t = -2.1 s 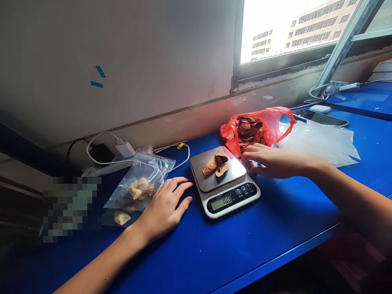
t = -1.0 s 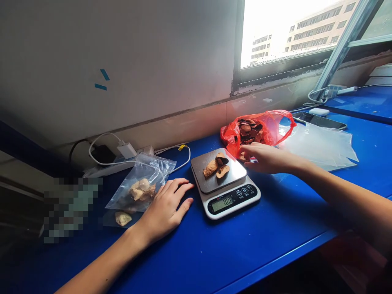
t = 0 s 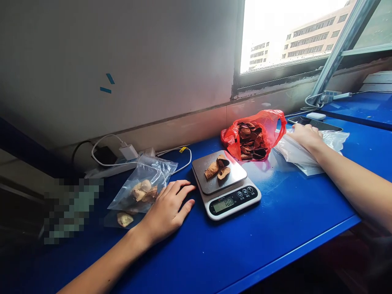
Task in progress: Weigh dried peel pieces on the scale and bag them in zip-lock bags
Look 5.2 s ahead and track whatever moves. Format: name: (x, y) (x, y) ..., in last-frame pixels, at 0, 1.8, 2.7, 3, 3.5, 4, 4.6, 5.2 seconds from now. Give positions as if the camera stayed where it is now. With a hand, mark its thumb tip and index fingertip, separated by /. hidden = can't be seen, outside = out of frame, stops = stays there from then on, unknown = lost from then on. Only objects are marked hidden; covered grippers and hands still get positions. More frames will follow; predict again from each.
clear zip-lock bag: (314, 149) (279, 197) (241, 266) (243, 270) (243, 269) (243, 273) (235, 276) (241, 276)
left hand: (190, 199)/(195, 190) (196, 217)/(201, 191) (207, 224)/(209, 234) (205, 224)/(208, 232) (204, 223)/(212, 227) (210, 221)/(201, 236) (208, 218)/(201, 235) (209, 232)/(208, 236)
right hand: (278, 133)/(290, 133) (277, 140)/(270, 124) (207, 213)/(206, 213) (213, 216)/(215, 216) (219, 212)/(222, 217) (217, 216)/(221, 224) (216, 226)/(220, 229) (215, 225)/(218, 227)

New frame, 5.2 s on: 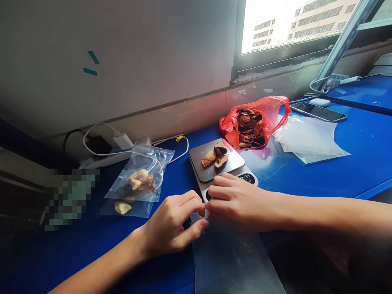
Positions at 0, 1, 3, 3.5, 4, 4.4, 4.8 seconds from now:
clear zip-lock bag: (234, 257) (228, 255) (158, 248) (159, 241) (161, 225) (179, 212) (180, 213)
left hand: (204, 219)/(204, 222) (200, 224)/(187, 230) (223, 271)/(213, 220) (222, 287)/(212, 236) (217, 255)/(218, 214) (205, 222)/(198, 188) (205, 223)/(199, 190)
right hand: (211, 211)/(213, 213) (208, 220)/(215, 215) (210, 282)/(211, 255) (207, 276)/(208, 273) (209, 241)/(208, 245) (217, 170)/(215, 171) (218, 175)/(211, 169)

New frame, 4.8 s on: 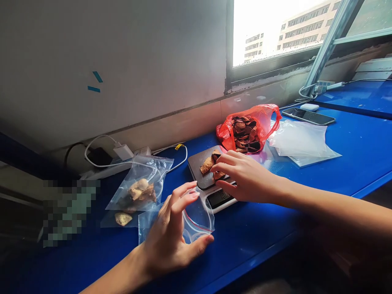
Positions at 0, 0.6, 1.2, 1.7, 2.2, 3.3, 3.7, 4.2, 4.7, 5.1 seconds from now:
clear zip-lock bag: (181, 220) (181, 220) (183, 222) (182, 223) (178, 222) (180, 221) (178, 216) (185, 223) (199, 219) (214, 233)
curled tan dried peel piece: (218, 174) (206, 211) (199, 217) (199, 218) (199, 217) hidden hidden hidden hidden hidden
long tan dried peel piece: (206, 166) (206, 166) (206, 168) (204, 176) (199, 204) (197, 214) hidden hidden hidden hidden
dark and tan dried peel piece: (217, 155) (217, 155) (217, 155) (217, 155) (217, 155) (214, 163) (192, 210) (194, 203) (207, 188) (214, 208)
left hand: (206, 230)/(199, 196) (208, 234)/(201, 197) (208, 234)/(202, 199) (209, 235)/(204, 198) (207, 230)/(200, 193) (206, 229)/(200, 197) (200, 218)/(190, 193) (198, 216)/(171, 184) (179, 180)/(179, 187) (186, 184)/(182, 185)
right hand: (217, 181)/(210, 175) (212, 212)/(205, 218) (206, 185)/(202, 165) (212, 187)/(208, 188) (209, 218)/(200, 217) (224, 161)/(225, 165) (203, 210)/(199, 207) (211, 208)/(215, 214) (218, 176)/(220, 181) (219, 176)/(220, 180)

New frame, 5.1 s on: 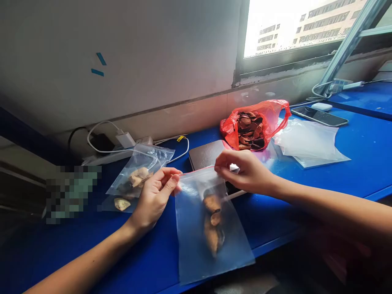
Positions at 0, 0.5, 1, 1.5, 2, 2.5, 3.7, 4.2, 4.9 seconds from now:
clear zip-lock bag: (210, 225) (212, 211) (214, 218) (221, 222) (243, 237) (248, 243) (211, 218) (144, 175) (147, 165)
dark and tan dried peel piece: (211, 201) (212, 196) (212, 203) (217, 204) hidden hidden (212, 201) (143, 172) hidden
left hand: (185, 175)/(181, 176) (185, 173)/(181, 181) (184, 176)/(181, 185) (186, 181)/(184, 188) (199, 196)/(202, 200) (204, 201)/(204, 209) (166, 184)/(164, 201) (111, 147)/(89, 132) (180, 196)/(190, 187)
right hand: (220, 169)/(220, 173) (221, 163)/(219, 152) (223, 170)/(227, 162) (225, 166)/(222, 163) (205, 196)/(203, 193) (209, 199)/(211, 204) (229, 161)/(232, 166) (250, 130)/(249, 133) (242, 146)/(248, 142)

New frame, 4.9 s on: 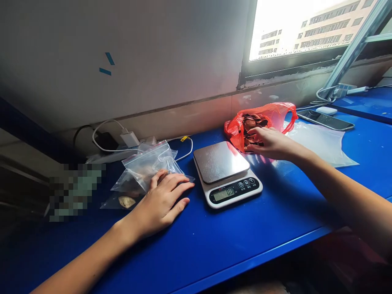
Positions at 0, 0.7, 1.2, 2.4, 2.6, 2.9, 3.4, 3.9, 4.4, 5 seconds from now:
rolled orange-brown dried peel piece: hidden (256, 148) (225, 162) (223, 158) (222, 162) (222, 165) (216, 168) stops
dark brown dried peel piece: hidden hidden hidden hidden hidden hidden hidden hidden (258, 118) (238, 142)
right hand: (246, 148)/(252, 145) (248, 151)/(243, 151) (228, 161)/(225, 151) (227, 157)/(225, 159) (227, 162)/(228, 164) (228, 160)/(231, 163) (257, 126)/(257, 129) (255, 138)/(251, 136) (255, 127)/(256, 128) (245, 143)/(242, 137)

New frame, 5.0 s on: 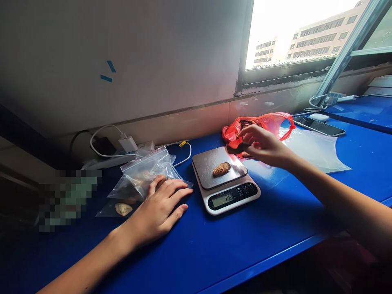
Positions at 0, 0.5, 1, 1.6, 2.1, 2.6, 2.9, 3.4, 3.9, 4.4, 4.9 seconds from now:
dark brown dried peel piece: (236, 148) (225, 153) (218, 164) (209, 159) stops
right hand: (243, 149)/(240, 142) (233, 151)/(233, 150) (230, 163)/(225, 162) (229, 160)/(225, 159) (236, 150)/(235, 153) (252, 136)/(251, 137) (254, 135)/(254, 135) (258, 134)/(254, 135) unknown

